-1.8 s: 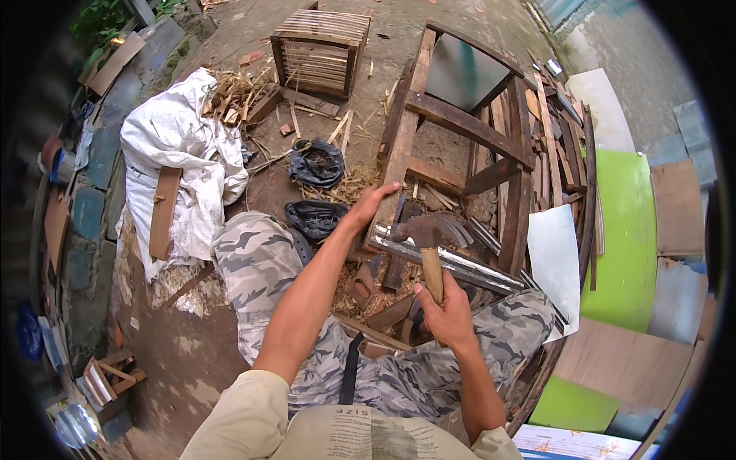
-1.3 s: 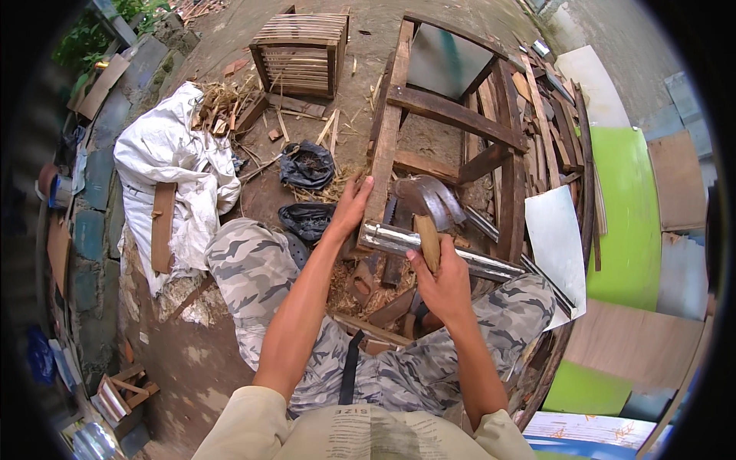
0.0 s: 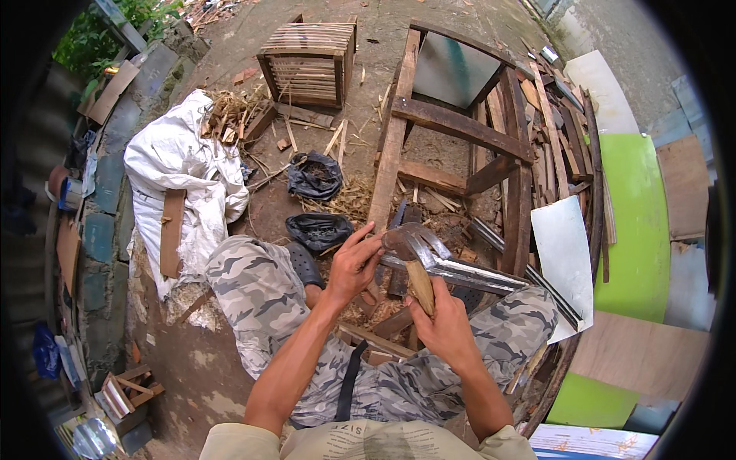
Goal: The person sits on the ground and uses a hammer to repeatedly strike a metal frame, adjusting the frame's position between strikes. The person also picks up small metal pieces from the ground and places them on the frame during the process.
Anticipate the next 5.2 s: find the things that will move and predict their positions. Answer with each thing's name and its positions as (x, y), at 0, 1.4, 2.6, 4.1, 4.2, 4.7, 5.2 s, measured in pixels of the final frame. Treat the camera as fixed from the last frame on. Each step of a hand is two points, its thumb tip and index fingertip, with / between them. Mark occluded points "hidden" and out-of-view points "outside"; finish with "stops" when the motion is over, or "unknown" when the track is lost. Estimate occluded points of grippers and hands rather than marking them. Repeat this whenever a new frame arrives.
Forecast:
claw hammer with wooden handle: (416, 267) (512, 262) (536, 313) (525, 280) (525, 281) (527, 283) (530, 260)
shiny metal rail: (451, 271) (431, 262) (441, 267) (432, 259) stops
left hand: (380, 250)/(383, 242) (363, 211)/(355, 207) (380, 198)/(381, 203) (356, 222)/(353, 196) (356, 224)/(352, 196) (362, 225)/(353, 201) (373, 231)/(363, 204)
right hand: (411, 298)/(424, 290) (487, 282)/(492, 285) (524, 313)/(519, 315) (510, 280)/(513, 281) (510, 280)/(513, 281) (512, 282)/(514, 284) (511, 271)/(523, 268)

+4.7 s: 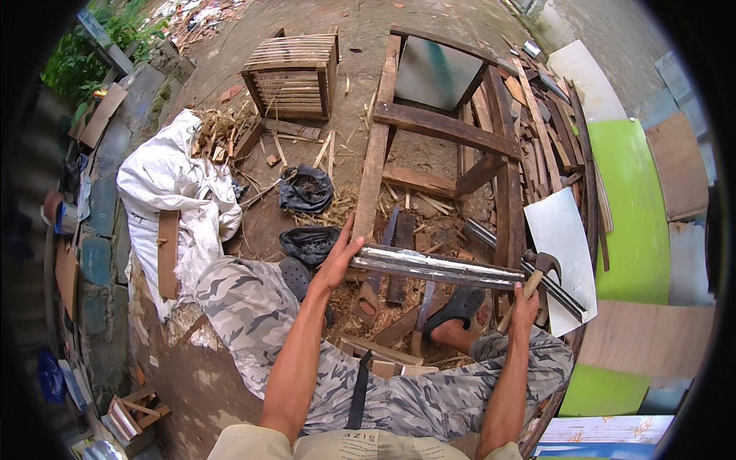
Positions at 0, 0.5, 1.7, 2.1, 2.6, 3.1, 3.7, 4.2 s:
claw hammer with wooden handle: (534, 281) (534, 257) (423, 279) (423, 276) (427, 285) (523, 253) (540, 272) (533, 272)
shiny metal rail: (437, 268) (435, 268) (444, 278) (446, 278) (444, 277) (433, 275) (440, 275) (439, 283)
left hand: (362, 237)/(352, 214) (373, 242)/(361, 216) (375, 214)/(382, 219) (376, 215)/(383, 218) (376, 215)/(383, 220) (367, 214)/(377, 221) (364, 212)/(381, 224) (372, 226)/(372, 222)
right hand: (518, 282)/(521, 283) (516, 270)/(528, 266) (409, 313)/(424, 299) (413, 310)/(425, 293) (413, 313)/(424, 305) (509, 266)/(527, 262) (522, 280)/(535, 281) (517, 287)/(533, 285)

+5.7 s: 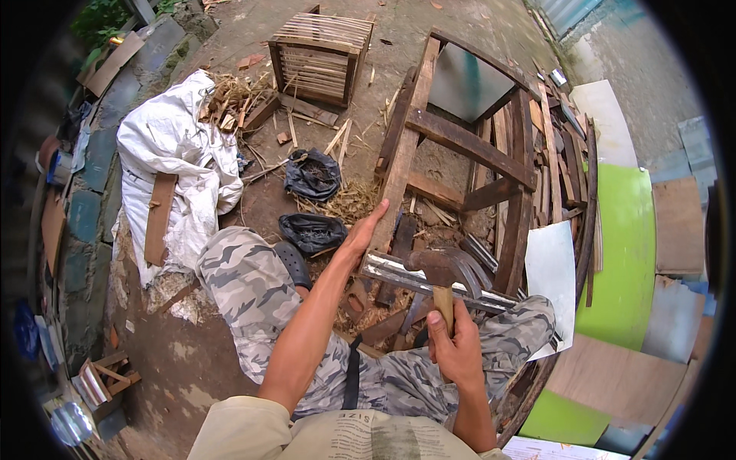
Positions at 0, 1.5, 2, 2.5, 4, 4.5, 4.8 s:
claw hammer with wooden handle: (443, 293) (431, 288) (443, 267) (378, 319) (425, 281) (441, 272) (426, 281)
left hand: (387, 202)/(390, 226) (385, 204)/(385, 220) (365, 213)/(370, 215) (381, 212)/(390, 225) (374, 215)/(381, 221) (389, 223)/(375, 222) (387, 223)/(377, 222)
right hand: (431, 312)/(436, 313) (417, 306)/(427, 303) (418, 285)/(437, 286) (386, 334)/(397, 313) (418, 298)/(429, 299) (434, 288)/(439, 295) (428, 294)/(433, 297)

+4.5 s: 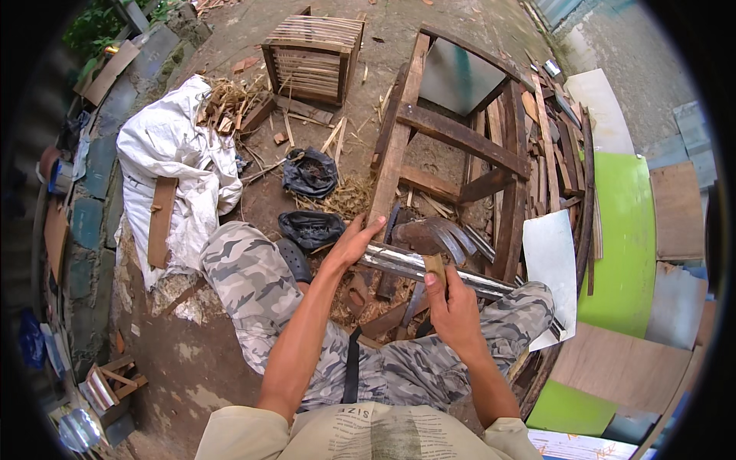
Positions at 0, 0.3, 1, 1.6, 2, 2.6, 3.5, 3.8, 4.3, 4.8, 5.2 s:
claw hammer with wooden handle: (434, 260) (419, 269) (444, 265) (446, 270) (442, 264) (442, 268) (422, 277) (450, 269) (417, 271) (402, 277) (441, 245)
left hand: (383, 215)/(370, 216) (381, 215)/(373, 215) (380, 219)/(370, 212) (372, 211)/(373, 213) (374, 213)/(372, 211) (377, 218)/(366, 208) (377, 219)/(367, 211) (375, 217)/(365, 209) (370, 215)/(365, 208) stops
right hand: (427, 275)/(433, 283) (422, 282)/(427, 285) (438, 276)/(432, 287) (432, 283)/(431, 287) (436, 276)/(432, 283) (430, 284)/(435, 283) (415, 291)/(422, 290) (430, 282)/(430, 288) (414, 283)/(411, 295) (404, 291)/(415, 291) (430, 264)/(437, 267)

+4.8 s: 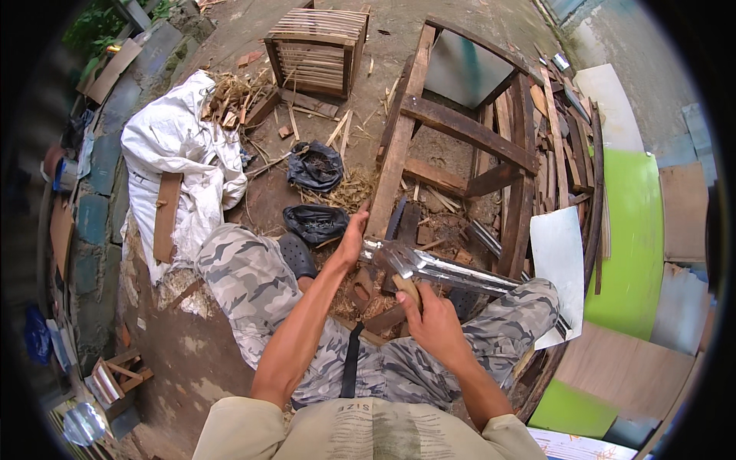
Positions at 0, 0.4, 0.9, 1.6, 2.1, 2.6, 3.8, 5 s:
claw hammer with wooden handle: (403, 278) (442, 248) (417, 263) (453, 251) (420, 260) (450, 246) (460, 220) (437, 263)
right hand: (404, 293)/(416, 293) (429, 268)/(438, 270) (415, 277)/(428, 277) (438, 265)/(444, 272) (421, 277)/(433, 280) (440, 270)/(449, 272) (450, 230)/(449, 260) (424, 278)/(431, 278)

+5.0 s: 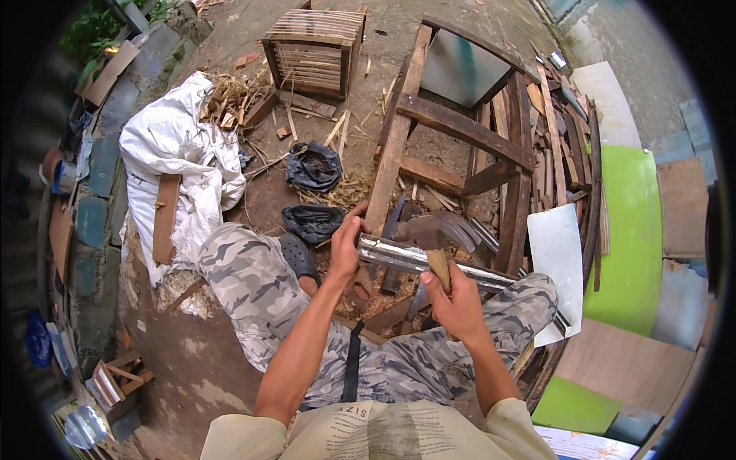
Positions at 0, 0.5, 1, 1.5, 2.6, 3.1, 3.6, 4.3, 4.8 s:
claw hammer with wooden handle: (437, 258) (428, 260) (423, 258) (422, 263) (442, 257) (431, 259) (482, 230) (469, 237) (443, 258)
left hand: (356, 216)/(367, 214) (366, 198)/(379, 206) (368, 201)/(377, 208) (361, 203)/(380, 211) (366, 207)/(375, 213) (363, 206)/(375, 213) (361, 205)/(371, 214) (363, 206)/(373, 211) (367, 206)/(374, 212)
right hand: (424, 272)/(431, 273) (417, 279)/(431, 277) (416, 280)/(430, 274) (416, 280)/(429, 278) (431, 271)/(443, 266) (425, 281)/(439, 280) (450, 256)/(451, 257) (444, 262)/(450, 261) (439, 268)/(448, 264)

